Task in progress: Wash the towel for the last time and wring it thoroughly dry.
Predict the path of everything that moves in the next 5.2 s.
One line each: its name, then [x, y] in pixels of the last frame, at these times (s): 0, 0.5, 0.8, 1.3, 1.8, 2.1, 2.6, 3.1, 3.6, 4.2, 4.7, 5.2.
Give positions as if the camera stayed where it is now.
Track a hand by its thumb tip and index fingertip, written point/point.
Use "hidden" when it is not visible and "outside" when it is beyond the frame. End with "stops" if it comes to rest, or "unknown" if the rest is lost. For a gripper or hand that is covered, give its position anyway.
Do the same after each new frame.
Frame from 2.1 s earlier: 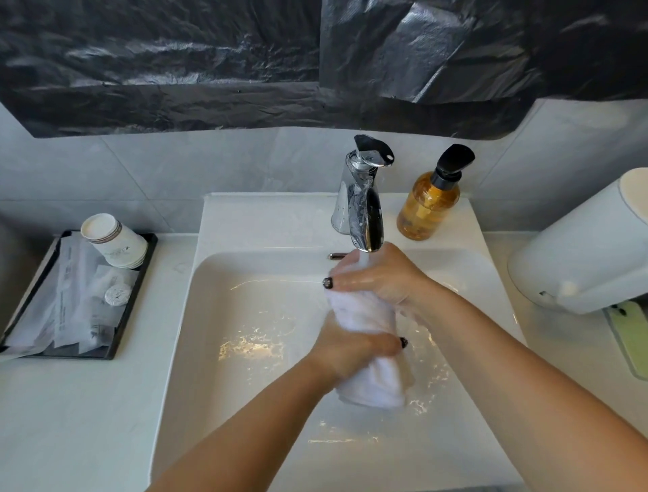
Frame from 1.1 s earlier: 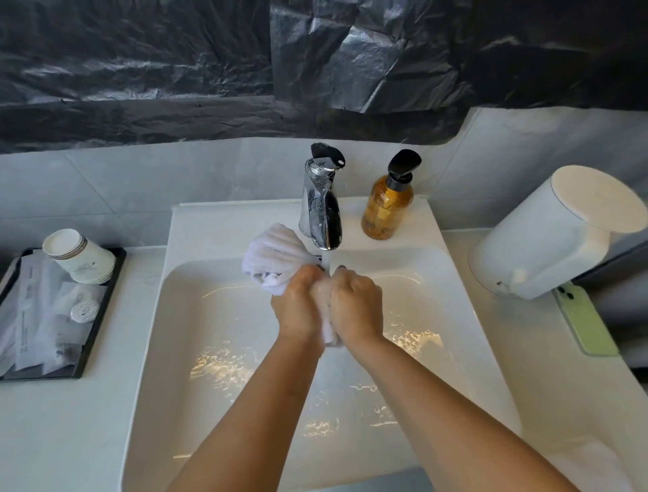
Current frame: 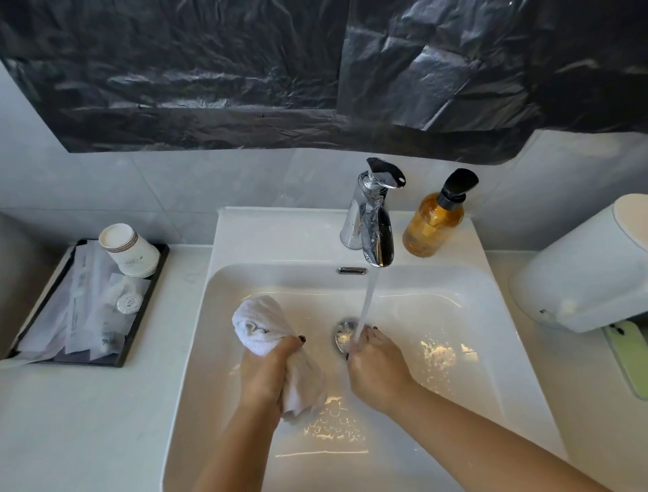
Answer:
white towel with orange lettering: [277, 355] [291, 356] [324, 349] [355, 390] [353, 378] [353, 373] [342, 381] [374, 411] [415, 382] [599, 192] [494, 417] [342, 412]
left hand: [299, 342]/[296, 342] [311, 336]/[310, 336] [331, 351]/[304, 337] [328, 344]/[316, 367] [241, 334]/[240, 338] [328, 380]/[327, 358] [312, 345]/[318, 357] [334, 330]/[310, 314] [404, 282]/[357, 210] unknown
right hand: [372, 379]/[370, 368] [343, 344]/[343, 360] [348, 352]/[339, 365] [386, 331]/[415, 354] [454, 336]/[457, 354] [406, 386]/[399, 340] [387, 332]/[394, 340] [430, 387]/[454, 345] [531, 244]/[580, 213] unknown

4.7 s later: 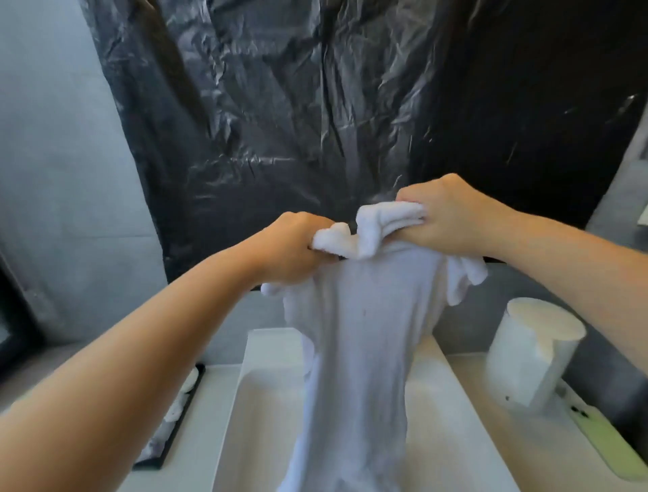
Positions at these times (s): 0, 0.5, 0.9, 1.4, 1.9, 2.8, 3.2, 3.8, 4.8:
white towel with orange lettering: [359, 345] [344, 487] [341, 473] [335, 429] [345, 463] [338, 412] [343, 434] [336, 418] [347, 459]
left hand: [328, 254]/[324, 264] [333, 463]/[322, 463] [336, 430]/[328, 442] [311, 376]/[302, 389] [336, 452]/[328, 454] [310, 426]/[314, 425] [323, 420]/[320, 410] [318, 407]/[317, 418] [335, 432]/[330, 437]
right hand: [390, 226]/[414, 227] [361, 470]/[364, 466] [356, 445]/[362, 442] [377, 387]/[381, 394] [357, 461]/[358, 450] [370, 420]/[369, 419] [357, 415]/[358, 405] [343, 383]/[348, 394] [354, 428]/[364, 444]

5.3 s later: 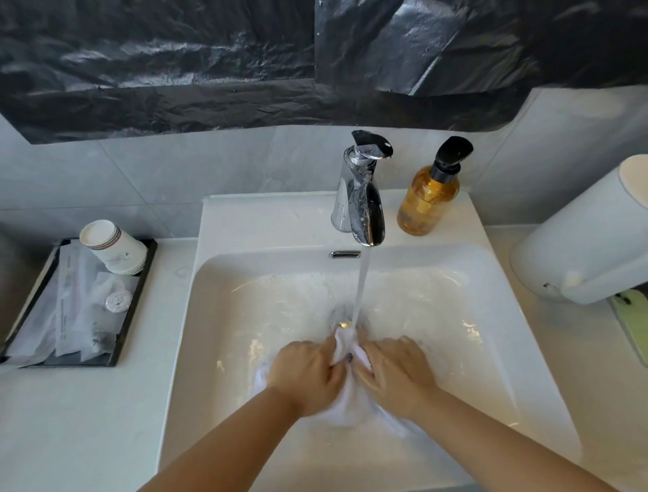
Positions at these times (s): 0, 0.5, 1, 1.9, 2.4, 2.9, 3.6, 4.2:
white towel with orange lettering: [347, 385] [348, 391] [357, 383] [360, 350] [401, 311] [386, 331] [370, 300] [356, 333]
left hand: [341, 357]/[340, 336] [340, 354]/[336, 344] [320, 325]/[331, 342] [365, 294]/[344, 250] [419, 342]/[402, 325] [368, 288]/[349, 246] [396, 345]/[393, 294] [375, 329]/[370, 264]
right hand: [356, 360]/[363, 360] [356, 357]/[356, 356] [374, 339]/[390, 339] [364, 285]/[345, 281] [424, 167]/[433, 176] [525, 285]/[519, 297] [393, 213]/[380, 206] [377, 351]/[404, 280]

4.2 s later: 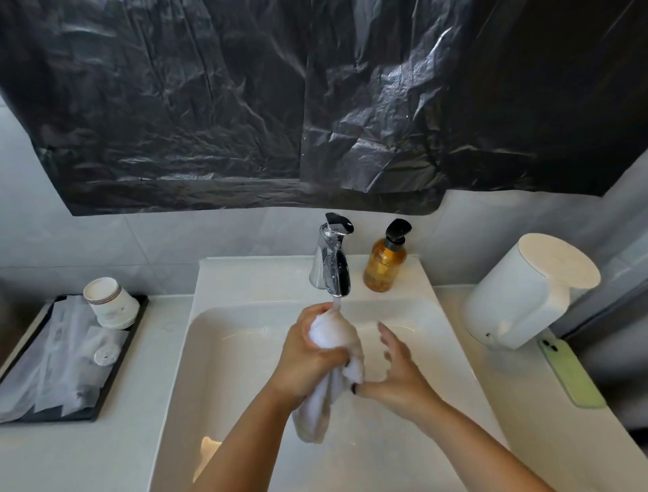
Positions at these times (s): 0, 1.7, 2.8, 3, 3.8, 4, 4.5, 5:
white towel with orange lettering: [329, 367] [295, 392] [303, 350] [305, 334] [286, 343] [309, 345] [327, 328] [323, 332]
left hand: [344, 362]/[340, 311] [310, 370]/[314, 366] [328, 339]/[315, 325] [338, 322]/[306, 303] [276, 309]/[302, 324] [304, 317]/[324, 329] [319, 320]/[329, 322] [321, 312]/[341, 313]
right hand: [347, 387]/[369, 327] [340, 341]/[296, 316] [319, 326]/[296, 337] [315, 316]/[307, 329] [330, 291]/[349, 258] [341, 257]/[352, 247] [336, 243]/[338, 248] [330, 313]/[340, 299]

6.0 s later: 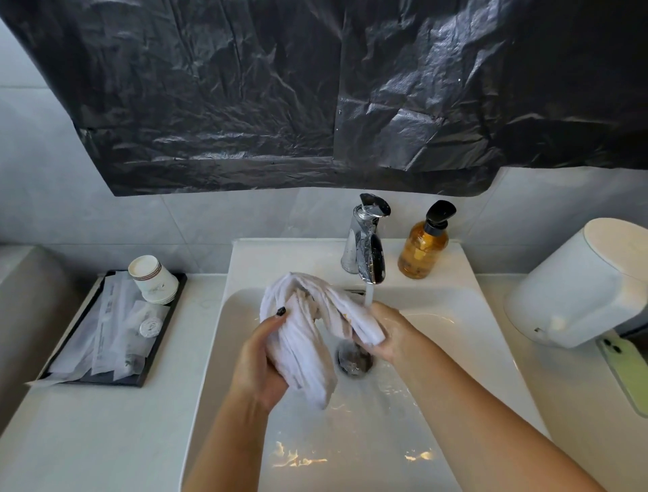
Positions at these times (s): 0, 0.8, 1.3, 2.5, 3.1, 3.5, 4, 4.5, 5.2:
white towel with orange lettering: [307, 330] [228, 343] [237, 352] [359, 334] [375, 358] [355, 362] [357, 364] [357, 365] [367, 374]
left hand: [295, 320]/[305, 310] [244, 317]/[225, 325] [258, 327]/[239, 333] [335, 301]/[329, 332] [372, 284]/[365, 303] [323, 264]/[322, 288] [337, 353]/[317, 316] [357, 327]/[348, 317] [401, 302]/[401, 279]
right hand: [344, 308]/[336, 310] [372, 294]/[352, 291] [327, 375]/[310, 389] [411, 288]/[408, 297] [381, 338]/[393, 329] [345, 338]/[343, 316] [345, 316]/[334, 301] [358, 321]/[356, 307] [346, 232]/[317, 200]

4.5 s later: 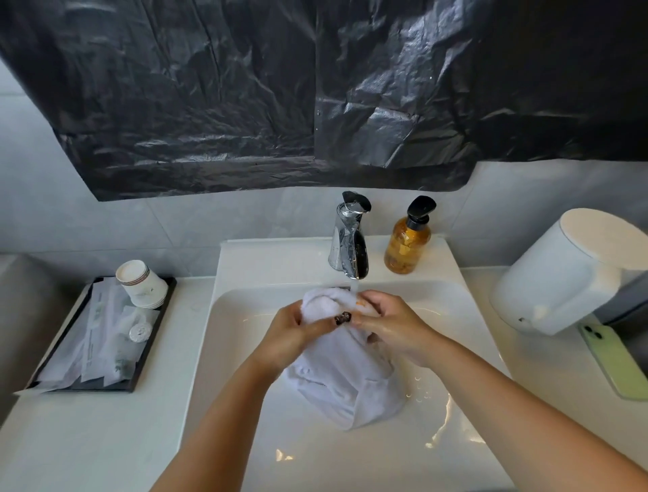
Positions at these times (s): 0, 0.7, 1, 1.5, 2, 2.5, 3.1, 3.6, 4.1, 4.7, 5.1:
white towel with orange lettering: [344, 360] [347, 364] [336, 325] [316, 303] [343, 330] [335, 314] [362, 304] [353, 344] [342, 341] [347, 347] [335, 313]
left hand: [342, 322]/[334, 313] [380, 295]/[379, 272] [320, 189]/[333, 194] [223, 271]/[235, 263] [358, 309]/[339, 269] [300, 278]/[319, 272] [363, 346]/[349, 320] [364, 338]/[363, 304] [355, 348]/[361, 328] [368, 362]/[360, 357] [358, 310]/[355, 301]
right hand: [344, 317]/[342, 304] [320, 228]/[290, 198] [338, 335]/[344, 244] [350, 302]/[346, 284] [325, 243]/[313, 230] [350, 286]/[356, 271] [407, 210]/[400, 197] [356, 364]/[362, 303] [345, 313]/[337, 302] [326, 305]/[331, 300] [360, 285]/[342, 300]

